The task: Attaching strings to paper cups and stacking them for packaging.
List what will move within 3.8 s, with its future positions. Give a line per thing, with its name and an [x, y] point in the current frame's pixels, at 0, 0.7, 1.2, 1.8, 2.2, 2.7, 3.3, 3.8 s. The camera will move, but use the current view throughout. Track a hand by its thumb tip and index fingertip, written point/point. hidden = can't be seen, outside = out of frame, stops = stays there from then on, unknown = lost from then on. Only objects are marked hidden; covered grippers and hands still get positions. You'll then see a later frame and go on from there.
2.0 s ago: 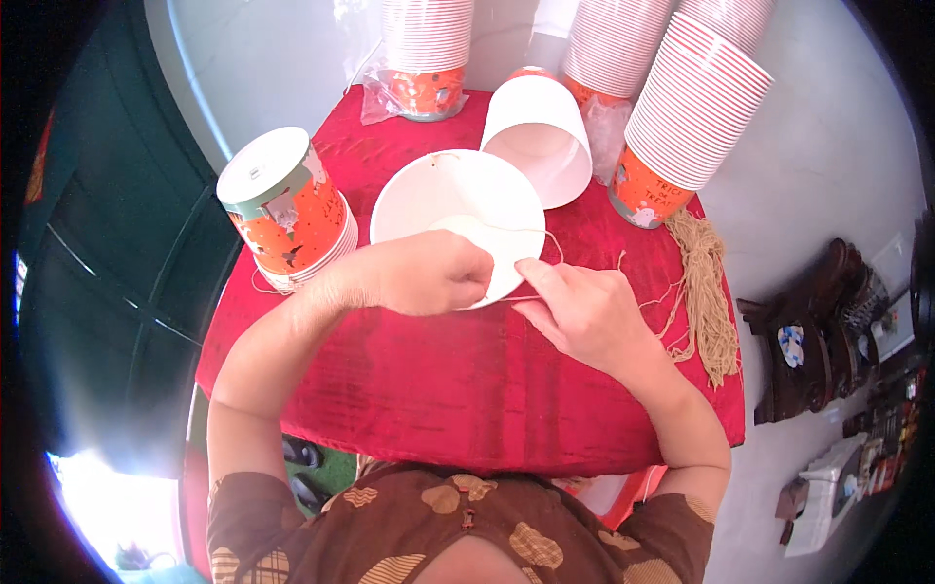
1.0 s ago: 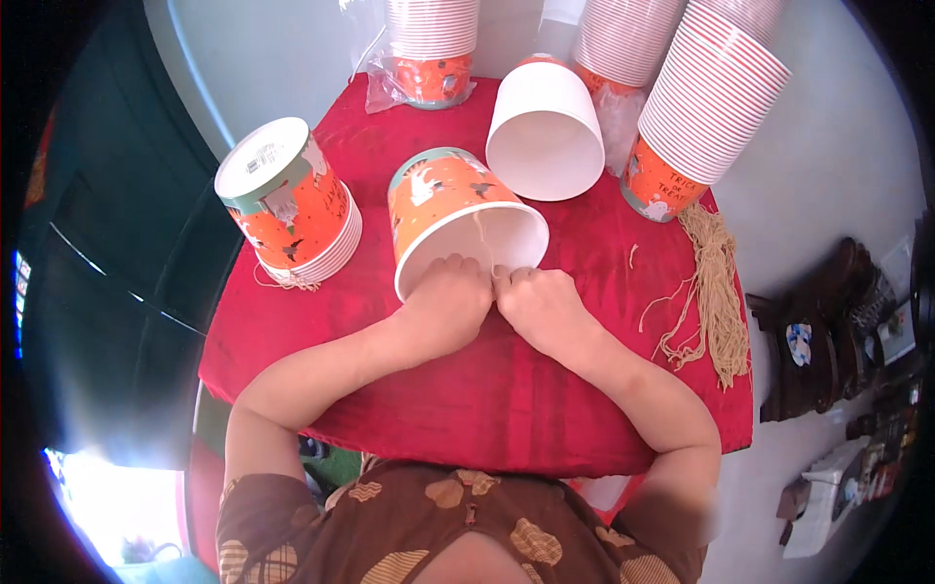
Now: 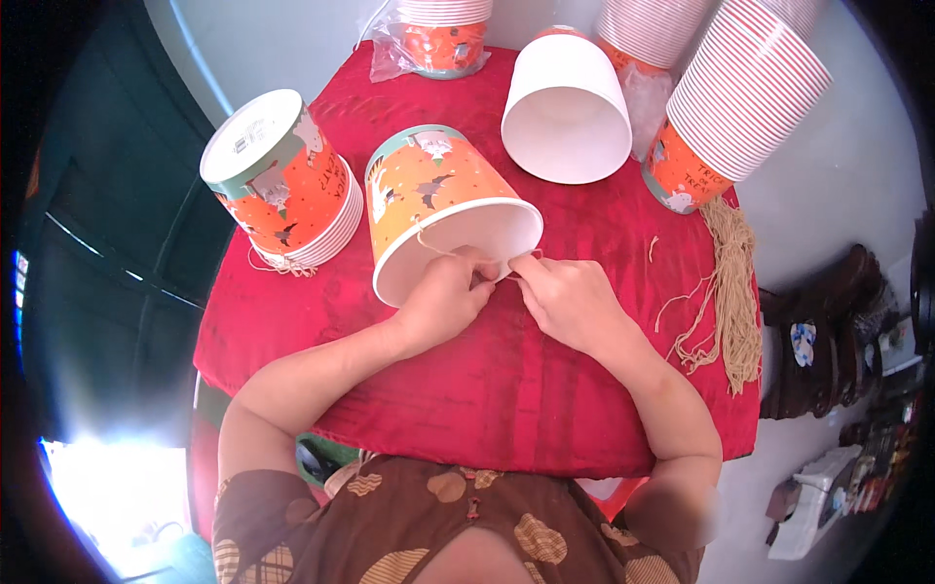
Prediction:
piece of tan twine: [450, 254] [444, 332] [467, 320] [457, 322] [457, 320] [452, 320] [451, 316] [452, 309]
right hand: [532, 278]/[527, 271] [511, 282]/[509, 264] [533, 255]/[530, 247] [521, 269]/[523, 261] [520, 266]/[523, 261] [516, 271]/[518, 261] [521, 274]/[521, 266] [521, 280]/[517, 271]

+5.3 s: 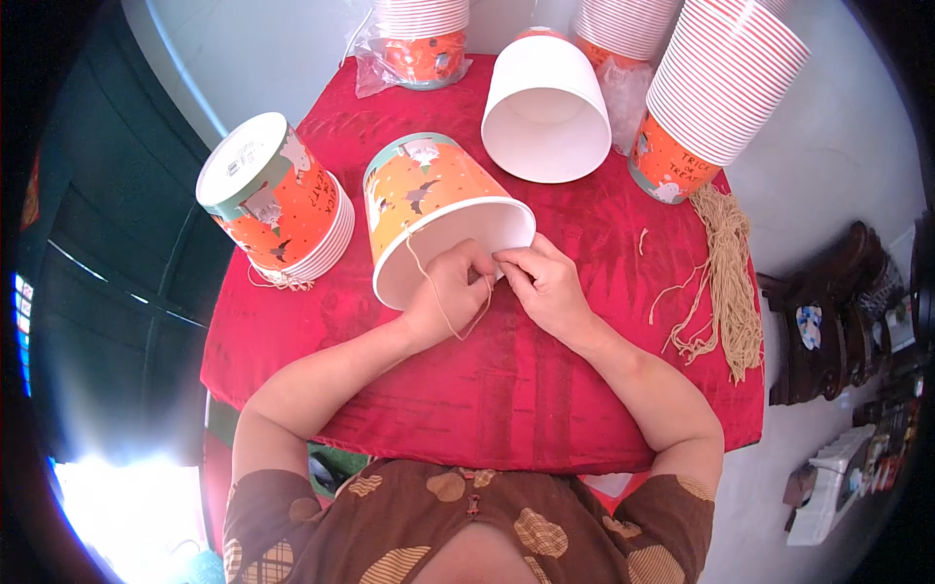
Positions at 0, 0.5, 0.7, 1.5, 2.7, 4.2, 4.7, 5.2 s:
piece of tan twine: [449, 320] [459, 316] [460, 317] [445, 320] [441, 309] [457, 286] [475, 280] [470, 279]
left hand: [487, 279]/[482, 277] [484, 280]/[492, 268] [480, 283]/[485, 272] [482, 280]/[473, 272] [468, 267]/[461, 266] [486, 265]/[479, 274] [489, 272]/[480, 281] [486, 283]/[481, 281]
right hand: [504, 266]/[499, 256] [508, 267]/[500, 259] [507, 268]/[497, 258] [500, 275]/[496, 267] [503, 293]/[501, 290] [505, 286]/[505, 282] [510, 284]/[508, 279] [503, 280]/[506, 275]

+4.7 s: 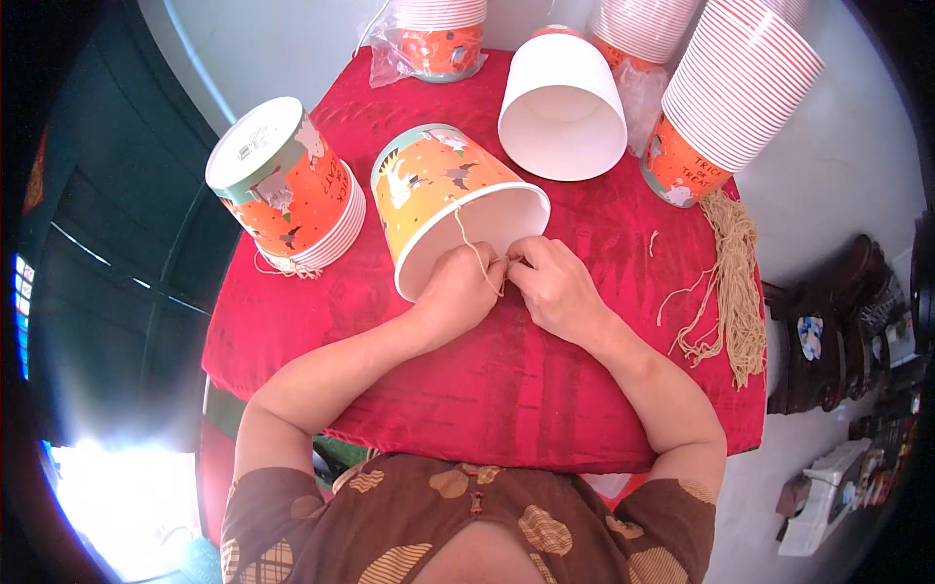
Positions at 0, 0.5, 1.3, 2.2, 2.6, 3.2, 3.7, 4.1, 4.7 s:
piece of tan twine: [485, 274] [481, 273] [479, 276] [476, 280] [475, 282] [475, 271] [469, 272] [465, 262] [460, 288]
right hand: [521, 280]/[518, 275] [514, 276]/[517, 270] [536, 265]/[537, 262] [527, 258]/[527, 264] [518, 268]/[512, 258] [550, 249]/[555, 231] [522, 269]/[524, 253] [514, 274]/[515, 264] [503, 282]/[513, 271]

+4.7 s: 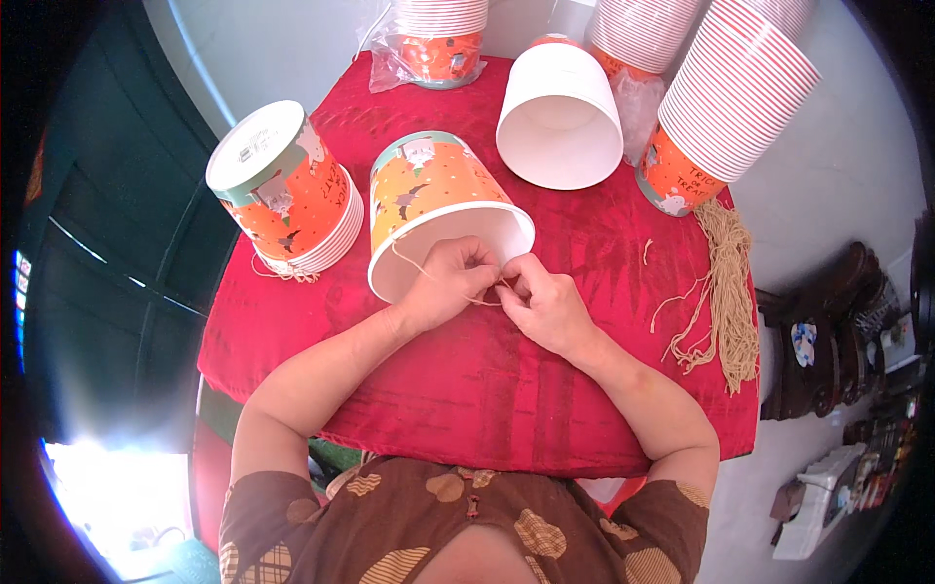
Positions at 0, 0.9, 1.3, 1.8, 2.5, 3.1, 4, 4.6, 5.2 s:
piece of tan twine: [456, 293] [463, 295] [467, 288] [461, 285] [457, 275] [457, 278] [456, 281] [461, 274] [460, 271]
left hand: [492, 273]/[490, 278] [487, 268]/[490, 272] [483, 274]/[482, 269] [484, 277]/[481, 276] [484, 276]/[479, 276] [482, 278]/[479, 275] [487, 284]/[480, 281] [477, 285]/[474, 281] [473, 282]/[468, 278]
right hand: [498, 289]/[508, 277] [506, 271]/[507, 267] [504, 270]/[507, 270] [505, 274]/[512, 270] [504, 282]/[506, 282] [506, 279]/[504, 274] [505, 280]/[505, 277] [509, 293]/[516, 291] [514, 290]/[516, 286]

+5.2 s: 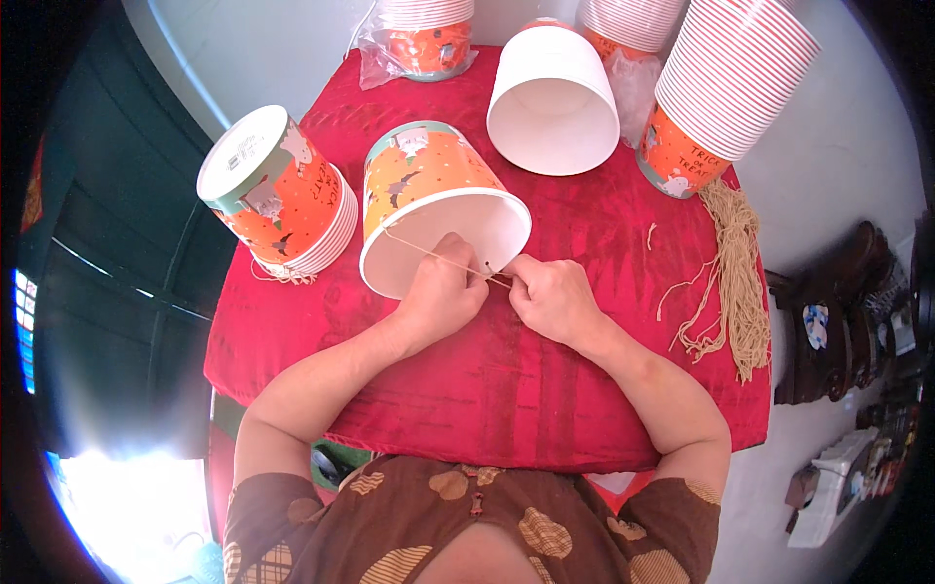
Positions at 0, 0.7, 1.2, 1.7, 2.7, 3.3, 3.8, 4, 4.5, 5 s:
orange printed paper cup: [440, 207] [440, 208] [441, 207] [438, 207] [452, 199] [476, 188] [456, 202] [458, 201] [448, 188] [439, 189]
piece of tan twine: [459, 264] [460, 264] [456, 262] [457, 261] [463, 256] [483, 244] [467, 278] [468, 274] [498, 272] [543, 245]
left hand: [473, 275]/[467, 272] [473, 276]/[467, 271] [482, 278]/[476, 270] [481, 274]/[478, 271] [484, 281]/[481, 272] [356, 191]/[360, 236] [384, 186]/[430, 188] [388, 190]/[431, 189] [390, 187]/[437, 183] [398, 197]/[430, 187]
right hand: [515, 281]/[517, 277] [518, 274]/[514, 272] [516, 276]/[515, 277] [515, 269]/[515, 270] [510, 251]/[516, 258] [531, 232]/[520, 244] [528, 242]/[522, 237] [528, 239]/[527, 238] [541, 236]/[534, 222] [431, 251]/[430, 253]

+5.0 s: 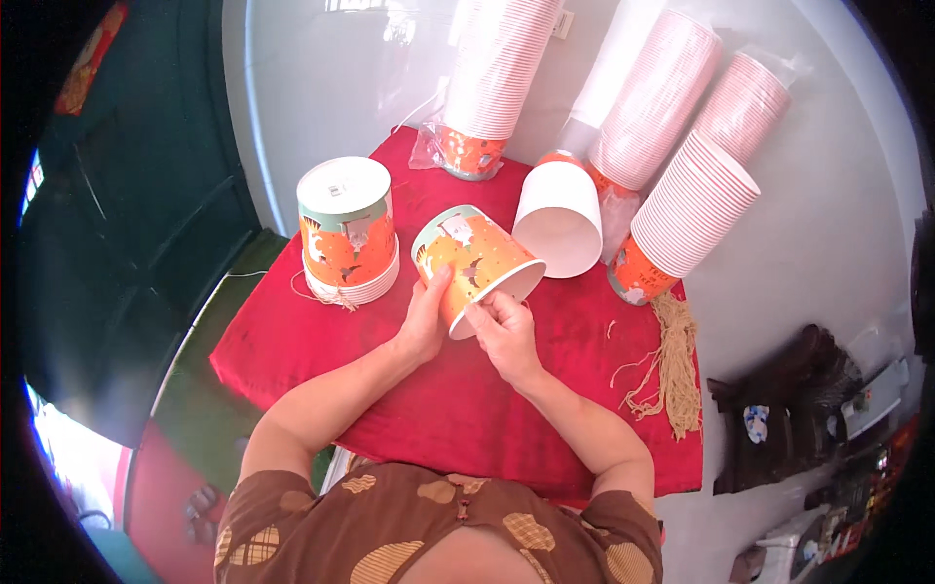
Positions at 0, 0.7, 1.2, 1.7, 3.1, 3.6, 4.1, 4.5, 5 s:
orange printed paper cup: [476, 267] [535, 271] [475, 297] [477, 297] [486, 268] [492, 267] [493, 274] [493, 266] [488, 265]
piece of tan twine: [539, 320] [592, 297] hidden hidden [535, 285] [543, 282] [543, 279] [539, 280] [534, 281]
left hand: [444, 265]/[461, 265] [475, 274]/[479, 259] [508, 252]/[522, 234] [517, 268]/[527, 247] [505, 284]/[496, 287] [515, 284]/[505, 292] [471, 244]/[444, 249] [470, 250]/[436, 257] [460, 251]/[427, 250]
right hand: [468, 307]/[464, 309] [516, 295]/[524, 305] [514, 306]/[522, 319] [525, 315]/[539, 322] [508, 308]/[512, 311] [510, 311]/[519, 319] [525, 313]/[533, 316] [531, 310]/[542, 316] [523, 309]/[535, 314]

